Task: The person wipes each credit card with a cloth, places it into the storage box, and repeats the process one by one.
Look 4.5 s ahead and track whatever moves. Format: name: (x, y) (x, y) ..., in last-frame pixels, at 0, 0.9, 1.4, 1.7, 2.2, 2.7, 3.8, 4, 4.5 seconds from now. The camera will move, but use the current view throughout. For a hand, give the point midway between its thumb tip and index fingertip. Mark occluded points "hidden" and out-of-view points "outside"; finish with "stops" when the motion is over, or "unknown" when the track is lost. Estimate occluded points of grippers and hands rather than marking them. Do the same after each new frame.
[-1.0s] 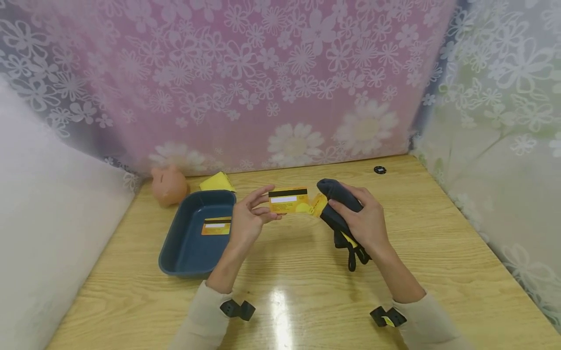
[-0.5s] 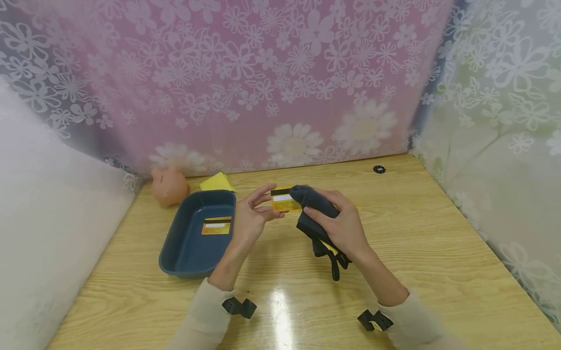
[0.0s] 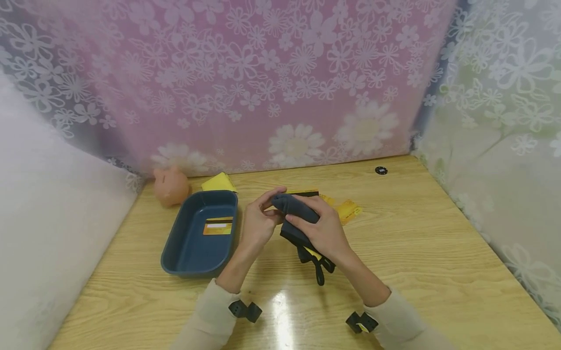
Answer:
dark cloth with yellow lining: (300, 225) (325, 221) (345, 218) (353, 217) (370, 218) stops
yellow credit card: (300, 197) (296, 207) (286, 204) (257, 197) (212, 205) (214, 220) (217, 228) stops
left hand: (291, 201) (293, 206) (281, 203) (252, 196) (206, 206) (206, 218) (213, 211) (215, 209) (251, 186)
right hand: (294, 206) (323, 205) (343, 200) (354, 197) (374, 195) stops

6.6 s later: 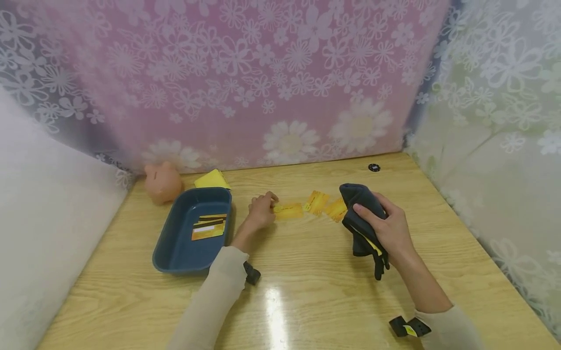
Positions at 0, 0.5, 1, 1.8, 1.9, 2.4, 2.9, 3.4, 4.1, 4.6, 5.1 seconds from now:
dark cloth with yellow lining: (362, 220) (364, 220) (361, 220) (333, 224) (329, 225) (303, 231) (304, 231) (314, 226) (338, 218) (311, 226) (296, 232)
yellow credit card: (288, 210) (289, 212) (292, 217) (296, 206) (297, 205) (298, 198) (302, 198) (292, 206) (291, 206) (289, 208) (300, 200)
left hand: (281, 207) (286, 213) (288, 217) (292, 208) (293, 207) (296, 206) (295, 206) (291, 206) (284, 207) (288, 204) (290, 207)
right hand: (362, 199) (365, 199) (361, 200) (333, 203) (327, 203) (300, 210) (299, 213) (310, 205) (336, 195) (308, 205) (290, 215)

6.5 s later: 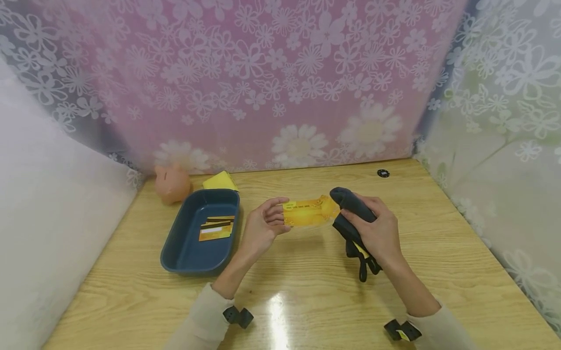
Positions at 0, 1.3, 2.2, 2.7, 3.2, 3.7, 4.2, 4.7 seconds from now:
dark cloth with yellow lining: (352, 224) (322, 233) (350, 224) (350, 224) (351, 224) (351, 224) (339, 224) (303, 237)
right hand: (350, 201) (316, 215) (349, 202) (350, 202) (350, 202) (349, 202) (339, 203) (299, 219)

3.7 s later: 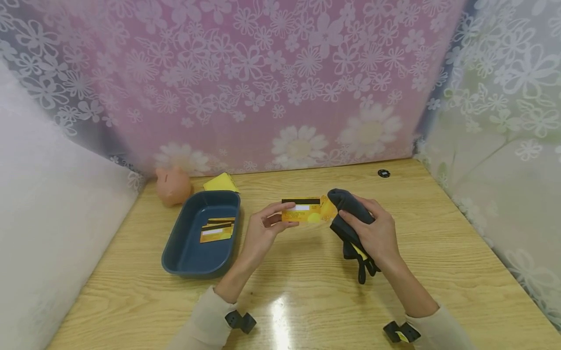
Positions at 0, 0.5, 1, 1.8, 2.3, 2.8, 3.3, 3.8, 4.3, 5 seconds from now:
dark cloth with yellow lining: (351, 225) (339, 225) (303, 238) (323, 230) (348, 226) (327, 235) (301, 240) (318, 233) (344, 231) (331, 234)
right hand: (349, 203) (339, 203) (298, 220) (321, 212) (348, 205) (323, 216) (295, 223) (315, 216) (343, 209) (330, 214)

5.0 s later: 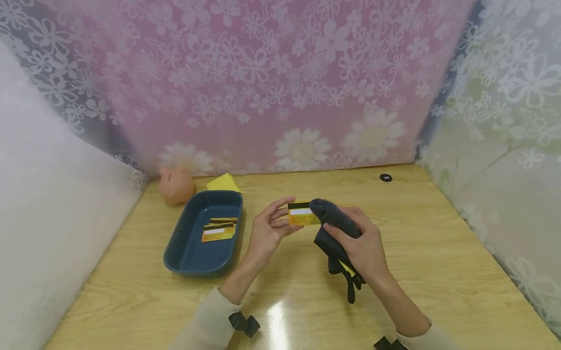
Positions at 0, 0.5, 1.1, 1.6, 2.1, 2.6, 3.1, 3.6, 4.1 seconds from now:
dark cloth with yellow lining: (334, 236) (316, 239) (350, 230) (365, 230) (368, 230) stops
yellow credit card: (306, 213) (308, 211) (302, 217) (270, 211) (229, 209) (217, 227) (219, 232) stops
left hand: (303, 212) (305, 214) (296, 215) (265, 210) (222, 209) (213, 223) (217, 228) (217, 222) (220, 211)
right hand: (333, 217) (314, 221) (350, 210) (367, 208) (369, 209) (370, 209) stops

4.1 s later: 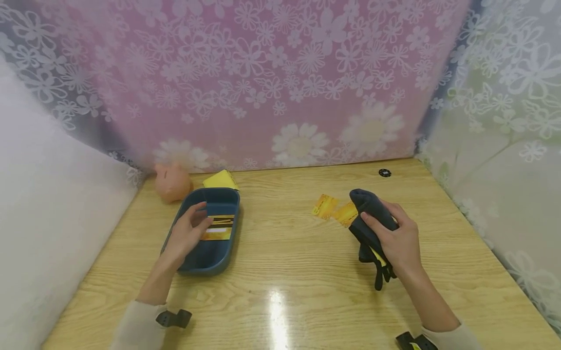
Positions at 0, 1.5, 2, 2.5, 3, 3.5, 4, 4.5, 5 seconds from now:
dark cloth with yellow lining: (369, 226) (375, 228) (376, 226) (377, 227) (372, 227) (350, 229) (310, 240) (313, 238) (328, 231)
yellow credit card: (325, 206) (325, 205) (319, 203) (320, 204) (315, 204) (310, 202) (313, 203) (309, 203) (298, 213)
left hand: (217, 209) (326, 203) (319, 201) (320, 208) (315, 203) (307, 202) (304, 211) (302, 211) (298, 214)
right hand: (372, 205) (377, 209) (379, 206) (382, 207) (375, 207) (350, 211) (306, 221) (308, 220) (325, 212)

